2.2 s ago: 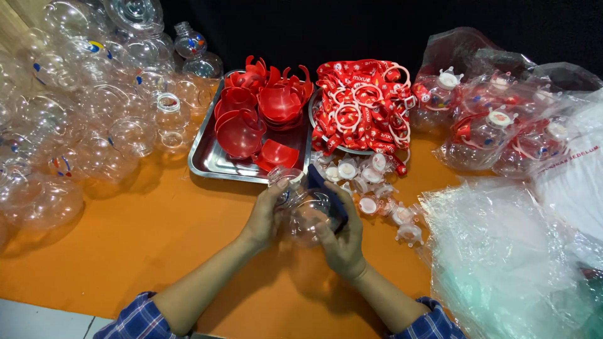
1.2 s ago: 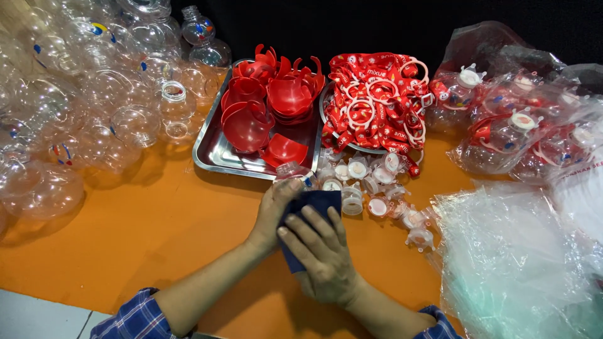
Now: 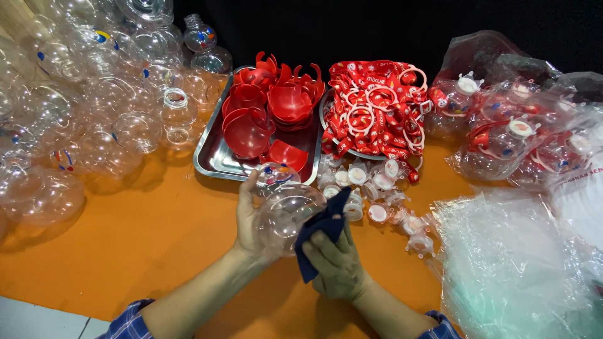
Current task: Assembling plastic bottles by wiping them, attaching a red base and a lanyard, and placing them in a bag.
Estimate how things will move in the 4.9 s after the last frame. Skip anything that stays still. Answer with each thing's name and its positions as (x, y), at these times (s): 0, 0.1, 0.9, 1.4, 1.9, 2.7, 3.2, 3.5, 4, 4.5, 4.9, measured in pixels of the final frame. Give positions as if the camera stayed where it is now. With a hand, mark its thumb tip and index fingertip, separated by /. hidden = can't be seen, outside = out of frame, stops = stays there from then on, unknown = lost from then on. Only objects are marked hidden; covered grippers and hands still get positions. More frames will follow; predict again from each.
clear snowman-shaped plastic bottle: (285, 207) (281, 204) (309, 234) (304, 253) (314, 256) (311, 229) (297, 208) (303, 210) (297, 209) (305, 229) (313, 229)
navy blue cloth: (320, 232) (316, 228) (327, 200) (314, 212) (323, 208) (339, 211) (307, 239) (330, 232) (327, 217) (331, 221) (324, 229)
left hand: (255, 171)/(297, 183) (246, 168)/(291, 178) (299, 195)/(323, 192) (316, 248)/(332, 213) (326, 266)/(334, 236) (329, 251)/(319, 202) (300, 213)/(294, 178) (312, 225)/(296, 178) (313, 207)/(307, 184) (302, 215)/(309, 190) (315, 237)/(310, 190)
right hand: (315, 268)/(304, 246) (310, 266)/(299, 241) (331, 224)/(322, 189) (314, 243)/(295, 222) (330, 222)/(312, 218) (343, 224)/(326, 227) (336, 215)/(306, 207) (348, 215)/(327, 204) (302, 249)/(320, 211) (340, 224)/(323, 211) (348, 210)/(307, 207)

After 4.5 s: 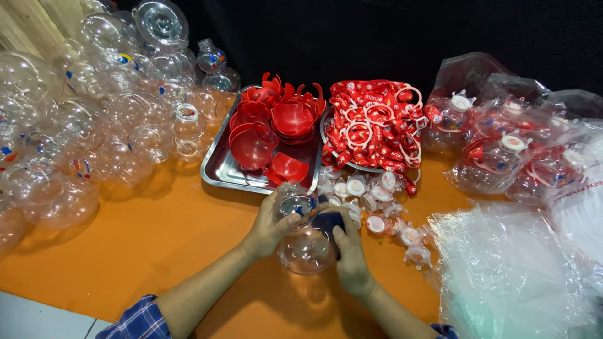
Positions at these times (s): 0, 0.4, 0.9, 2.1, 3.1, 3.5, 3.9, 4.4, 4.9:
clear snowman-shaped plastic bottle: (302, 231) (310, 231) (319, 217) (299, 216) (313, 237) (307, 238) (316, 250) (309, 263) (292, 204)
navy blue cloth: (327, 224) (321, 233) (322, 239) (320, 226) (339, 219) (328, 217) (335, 220) (315, 228) (304, 233)
left hand: (299, 216)/(307, 195) (310, 235)/(307, 193) (317, 224)/(298, 183) (311, 210)/(301, 187) (322, 224)/(321, 205) (322, 229)/(319, 208) (321, 245)/(334, 211) (328, 248)/(328, 234) (290, 198)/(292, 182)
right hand: (336, 227)/(320, 215) (343, 214)/(306, 212) (349, 212)/(320, 208) (309, 250)/(319, 219) (346, 221)/(332, 209) (333, 243)/(321, 214) (351, 217)/(331, 216) (328, 228)/(311, 223) (301, 264)/(297, 236)

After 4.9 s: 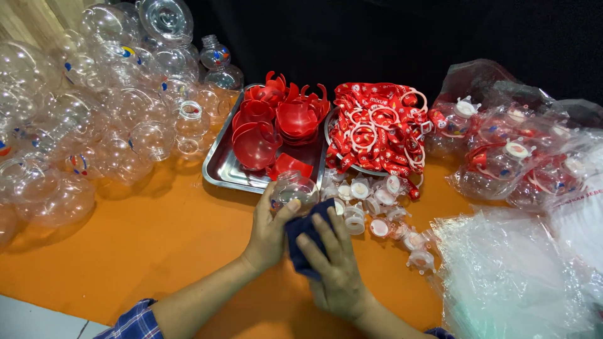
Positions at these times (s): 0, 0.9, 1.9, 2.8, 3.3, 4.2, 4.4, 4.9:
clear snowman-shaped plastic bottle: (296, 207) (311, 228) (296, 218) (299, 216) (301, 221) (317, 229) stops
navy blue cloth: (308, 237) (341, 230) (324, 220) (326, 241) (334, 278) (345, 282) (342, 280) (354, 234)
left hand: (295, 201)/(296, 185) (312, 218)/(315, 192) (303, 198)/(302, 188) (308, 222)/(291, 186) (314, 221)/(306, 196) (326, 245)/(329, 196) (324, 248)/(326, 192) (332, 244)/(327, 199)
right hand: (305, 269)/(302, 241) (344, 231)/(326, 215) (314, 255)/(318, 218) (309, 238)/(302, 233) (323, 283)/(321, 278) (339, 276)/(329, 256) (336, 270)/(329, 252) (362, 235)/(360, 224)

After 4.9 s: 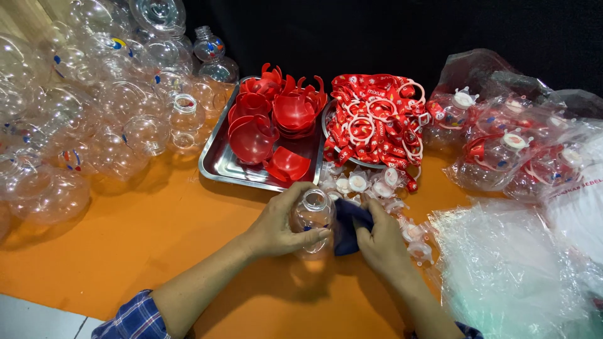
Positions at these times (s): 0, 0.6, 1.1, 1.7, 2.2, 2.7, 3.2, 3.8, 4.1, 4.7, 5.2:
clear snowman-shaped plastic bottle: (312, 224) (301, 212) (303, 225) (294, 220) stops
navy blue cloth: (350, 226) (313, 236) (328, 231) (328, 238) (324, 252) (320, 254) (308, 264) (355, 224) (372, 224) (359, 239) (357, 219)
red plastic base piece: (289, 165) (289, 165) (289, 165) (289, 165) (289, 165) (285, 168) (267, 161) (356, 287) (355, 265) (348, 266) (341, 228)
left hand: (327, 237)/(321, 191) (309, 206)/(307, 188) (312, 215)/(311, 194) (299, 215)/(301, 186) (262, 172)/(261, 155) (273, 173)/(275, 162) (248, 152)/(254, 146) (343, 262)/(350, 256) (337, 242)/(332, 256) (341, 245)/(339, 231) (345, 251)/(349, 252)
right hand: (358, 227)/(355, 216) (308, 258)/(304, 234) (328, 248)/(322, 231) (330, 230)/(321, 232) (332, 241)/(324, 244) (328, 242)/(323, 249) (314, 261)/(309, 260) (371, 208)/(365, 218) (384, 206)/(368, 208) (361, 233)/(345, 228) (357, 238)/(357, 208)

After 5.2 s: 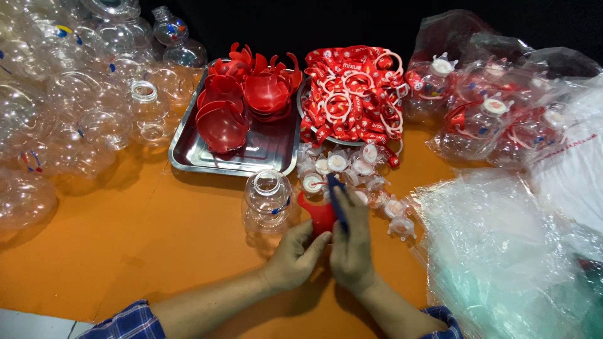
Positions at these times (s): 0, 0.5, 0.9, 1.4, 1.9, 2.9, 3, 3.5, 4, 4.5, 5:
navy blue cloth: (337, 201) (318, 217) (324, 217) (334, 205) (351, 216) (323, 215) (335, 215) (370, 198) (356, 210) (352, 217) (345, 220)
red plastic base piece: (319, 211) (322, 219) (324, 226) (327, 235) (327, 230) (324, 240) (329, 238) (324, 223) (315, 215) (308, 211) (308, 210)
left hand: (329, 234)/(333, 235) (313, 257)/(321, 252) (316, 258)/(318, 255) (329, 262)/(318, 263) (311, 250)/(311, 252) (324, 251)/(317, 256) (325, 253)/(320, 256) (317, 240)/(318, 243) (314, 234)/(314, 234) stops
right hand: (338, 221)/(337, 190) (311, 250)/(298, 217) (319, 242)/(303, 221) (346, 219)/(329, 199) (349, 209)/(344, 199) (329, 223)/(315, 205) (340, 213)/(324, 205) (392, 196)/(381, 208) (360, 225)/(356, 193) (357, 238)/(349, 215) (345, 225)/(343, 218)

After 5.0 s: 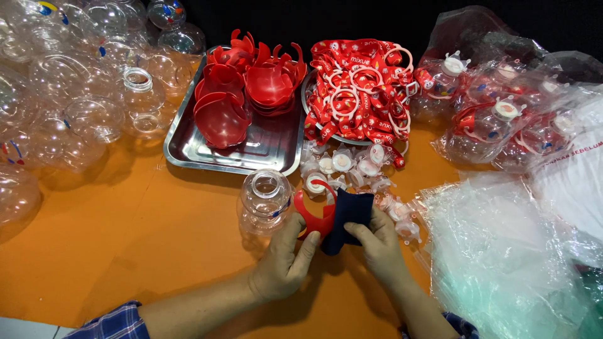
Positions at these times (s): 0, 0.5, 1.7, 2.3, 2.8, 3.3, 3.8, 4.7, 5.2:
navy blue cloth: (348, 219) (323, 212) (350, 218) (342, 225) (317, 241) (324, 242) (323, 231) (315, 242) (326, 247)
red plastic base piece: (316, 213) (302, 212) (337, 244) (326, 238) (317, 247) (318, 263) (319, 255) (317, 253) (308, 257)
left hand: (317, 234)/(320, 232) (308, 227)/(317, 223) (327, 253)/(326, 255) (336, 253)/(327, 205) (303, 216)/(321, 202) (302, 218)/(329, 217) (302, 215)/(325, 212) stops
right hand: (348, 224)/(346, 217) (328, 241)/(323, 208) (359, 207)/(355, 230) (350, 225)/(350, 231) (334, 256)/(317, 237) (315, 239)/(315, 227) (340, 244)/(333, 223) (323, 259)/(317, 244) (325, 236)/(320, 225)

